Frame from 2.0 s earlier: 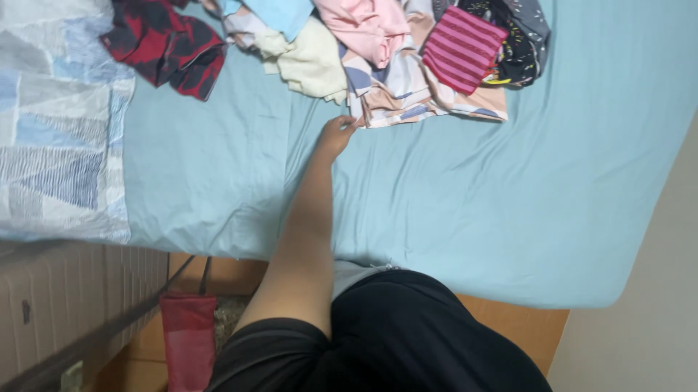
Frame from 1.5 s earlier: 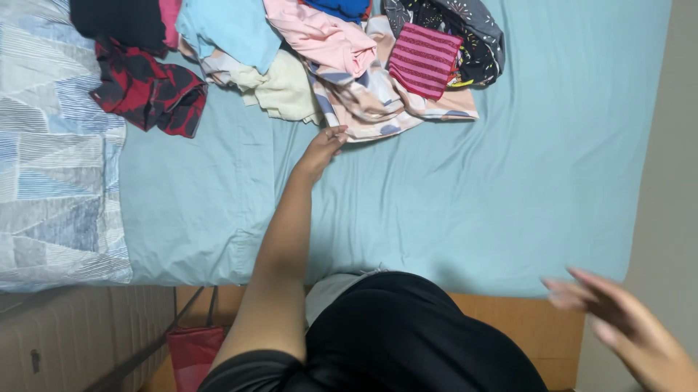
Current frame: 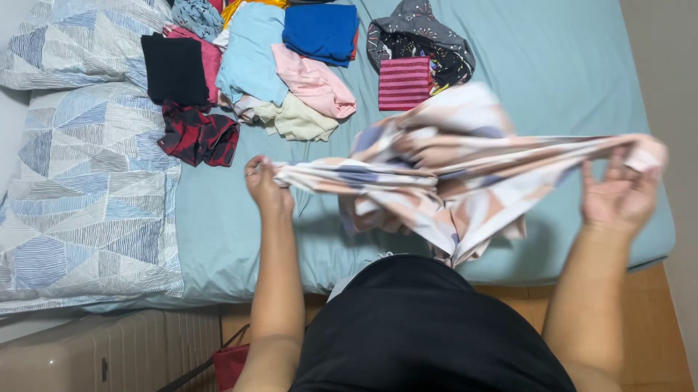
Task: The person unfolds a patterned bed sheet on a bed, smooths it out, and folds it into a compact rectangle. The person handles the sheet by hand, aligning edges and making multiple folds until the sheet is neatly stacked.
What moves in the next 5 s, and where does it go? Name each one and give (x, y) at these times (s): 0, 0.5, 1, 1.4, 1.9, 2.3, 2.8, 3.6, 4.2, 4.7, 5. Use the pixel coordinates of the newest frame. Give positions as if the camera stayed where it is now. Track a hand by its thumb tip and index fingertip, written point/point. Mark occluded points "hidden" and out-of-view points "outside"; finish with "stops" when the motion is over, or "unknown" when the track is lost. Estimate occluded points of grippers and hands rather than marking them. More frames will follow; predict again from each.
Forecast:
peach and blue patterned bed sheet: (442, 174) (437, 197) (458, 195) (460, 190) (452, 186) (438, 195) (432, 214) outside (425, 82) (424, 90) (425, 90)
left hand: (265, 160)/(258, 158) (340, 161)/(336, 153) (396, 173)/(395, 161) (381, 166)/(381, 151) (410, 218)/(419, 198) (388, 219)/(378, 195) (394, 270)/(384, 258) outside (373, 141)/(371, 130) (419, 169)/(418, 151) (415, 171)/(414, 166)
right hand: (659, 169)/(648, 149) (566, 186)/(561, 181) (407, 213)/(415, 168) (427, 201)/(429, 196) (429, 226)/(430, 197) (463, 232)/(465, 216) (460, 260)/(460, 248) outside (462, 125)/(460, 116) (431, 162)/(437, 152) (448, 168)/(444, 157)

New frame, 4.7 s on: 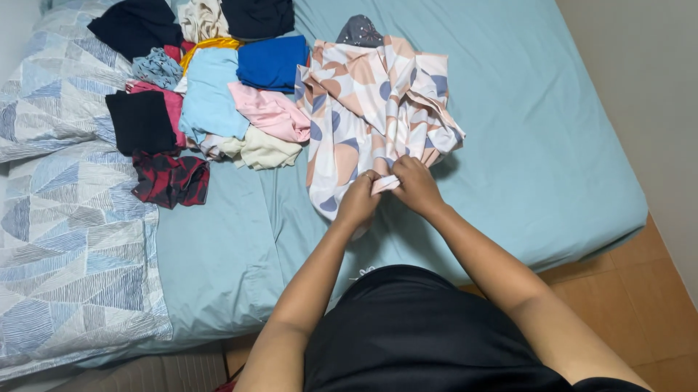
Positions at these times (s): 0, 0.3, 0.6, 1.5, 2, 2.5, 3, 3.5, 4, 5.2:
peach and blue patterned bed sheet: (376, 114) (378, 114) (379, 115) (373, 112) (367, 115) (381, 137) (395, 175) (434, 188) (438, 183) (432, 191)
left hand: (381, 193)/(378, 176) (375, 197)/(374, 192) (360, 198)/(358, 192) (376, 187)/(374, 165) (354, 171)/(355, 164) (277, 178)/(283, 176) (207, 189)/(208, 184) (296, 192)/(295, 191) (319, 202)/(321, 204) (365, 235)/(356, 241)
right hand: (391, 184)/(395, 174) (413, 186)/(407, 176) (439, 175)/(432, 162) (398, 167)/(402, 158) (405, 162)/(412, 156) (516, 165)/(512, 160) (612, 186)/(601, 167) (412, 183)/(429, 161) (340, 212)/(328, 185) (390, 211)/(397, 179)

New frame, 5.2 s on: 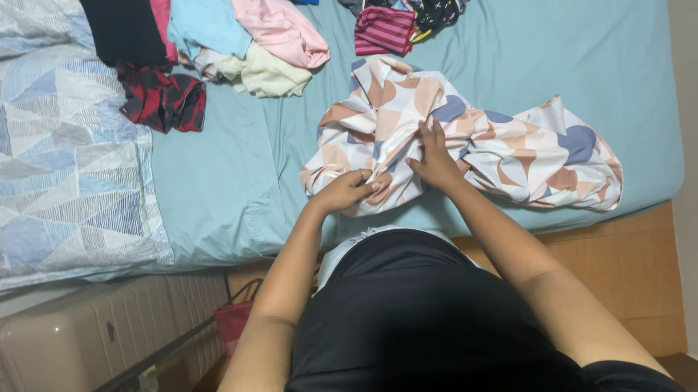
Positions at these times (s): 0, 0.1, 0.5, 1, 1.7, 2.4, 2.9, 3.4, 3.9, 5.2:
peach and blue patterned bed sheet: (458, 144) (456, 145) (444, 158) (443, 159) (414, 108) (429, 23) (385, 83) (385, 106) (394, 89) (450, 142)
left hand: (377, 185)/(366, 191) (369, 184)/(362, 189) (320, 194)/(322, 190) (333, 191)/(331, 187) (233, 50)/(235, 49) (165, 90)/(157, 80) (244, 180)/(225, 171) (340, 187)/(342, 160) (422, 181)/(417, 153) (561, 257)/(559, 215)
right hand: (407, 160)/(419, 124) (404, 165)/(420, 122) (401, 194)/(409, 190) (411, 204)/(417, 166) (556, 75)/(555, 72) (591, 77)/(590, 71) (458, 185)/(463, 175) (416, 186)/(415, 170) (436, 165)/(423, 148) (565, 227)/(561, 220)

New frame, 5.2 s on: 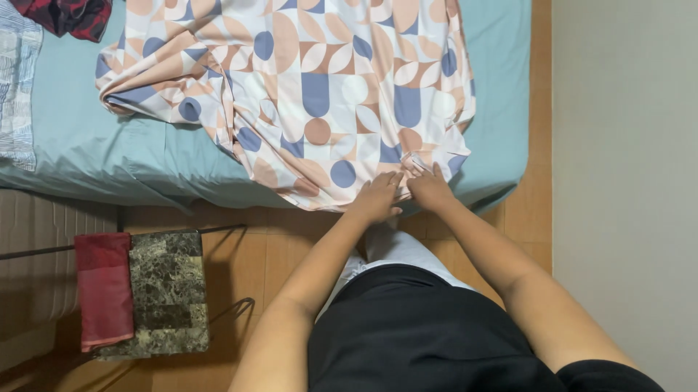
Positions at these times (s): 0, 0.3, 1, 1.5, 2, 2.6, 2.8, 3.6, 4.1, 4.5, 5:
peach and blue patterned bed sheet: (316, 87) (320, 80) (375, 78) (375, 61) (468, 50) (551, 82) (566, 103) (548, 67) (522, 10) (513, 4) outside
left hand: (397, 212)/(400, 171) (419, 197)/(427, 151) (468, 168)/(462, 153) (476, 130)/(473, 117) (511, 110)/(507, 100) (579, 141)/(575, 138) (593, 160)/(592, 155) (582, 146)/(581, 140) (597, 88)/(594, 82) (585, 71)/(582, 68) (537, 48)/(529, 53)
right hand: (416, 195)/(415, 189) (420, 189)/(418, 180) (480, 162)/(477, 151) (489, 123)/(485, 117) (553, 112)/(554, 105) (594, 141)/(594, 136) (596, 160)/(595, 157) (576, 139)/(572, 135) (567, 109)/(548, 106) (554, 95)/(540, 99) (501, 23)/(492, 23)

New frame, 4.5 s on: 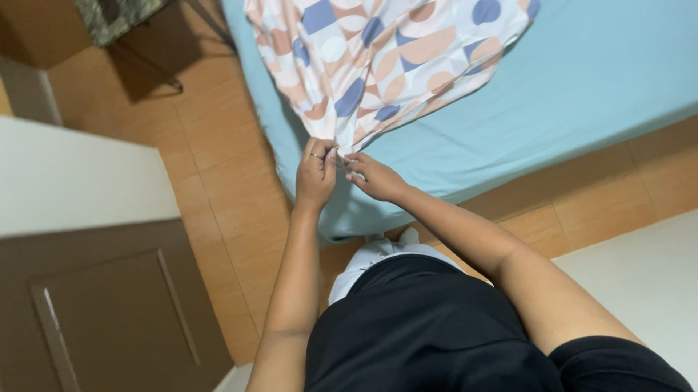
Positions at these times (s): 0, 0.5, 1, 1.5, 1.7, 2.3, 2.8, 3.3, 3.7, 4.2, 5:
peach and blue patterned bed sheet: (371, 57) (382, 11) (401, 20) (419, 22) (420, 22) (429, 62) (448, 68) (479, 63) (478, 69) (483, 75) (467, 102)
left hand: (330, 150)/(333, 146) (367, 120)/(364, 120) (446, 113)/(433, 88) (445, 106)/(441, 104) (446, 103)/(442, 101) (441, 139)/(440, 142) (437, 132)/(437, 117) (464, 123)/(455, 97) (440, 142)/(421, 121) (384, 157)/(380, 150) (370, 185)/(374, 191)
right hand: (350, 174)/(347, 168) (460, 140)/(463, 137) (489, 93)/(485, 60) (515, 82)/(513, 73) (528, 65)/(527, 53) (566, 102)/(563, 103) (532, 119)/(532, 101) (451, 117)/(444, 120) (476, 82)/(469, 84) (501, 57)/(493, 57) (473, 104)/(474, 99)

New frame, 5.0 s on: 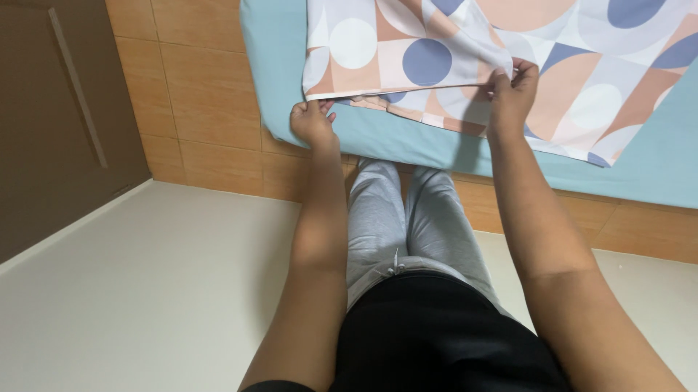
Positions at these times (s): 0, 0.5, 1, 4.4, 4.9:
peach and blue patterned bed sheet: (491, 63) (487, 72) (490, 62) outside outside
left hand: (311, 92)/(312, 103) (318, 81)/(309, 92) (334, 79)/(321, 79) (341, 78)/(335, 80) (345, 82)/(338, 83)
right hand: (497, 69)/(506, 61) (357, 106)/(346, 78) (352, 62)/(353, 63) unknown

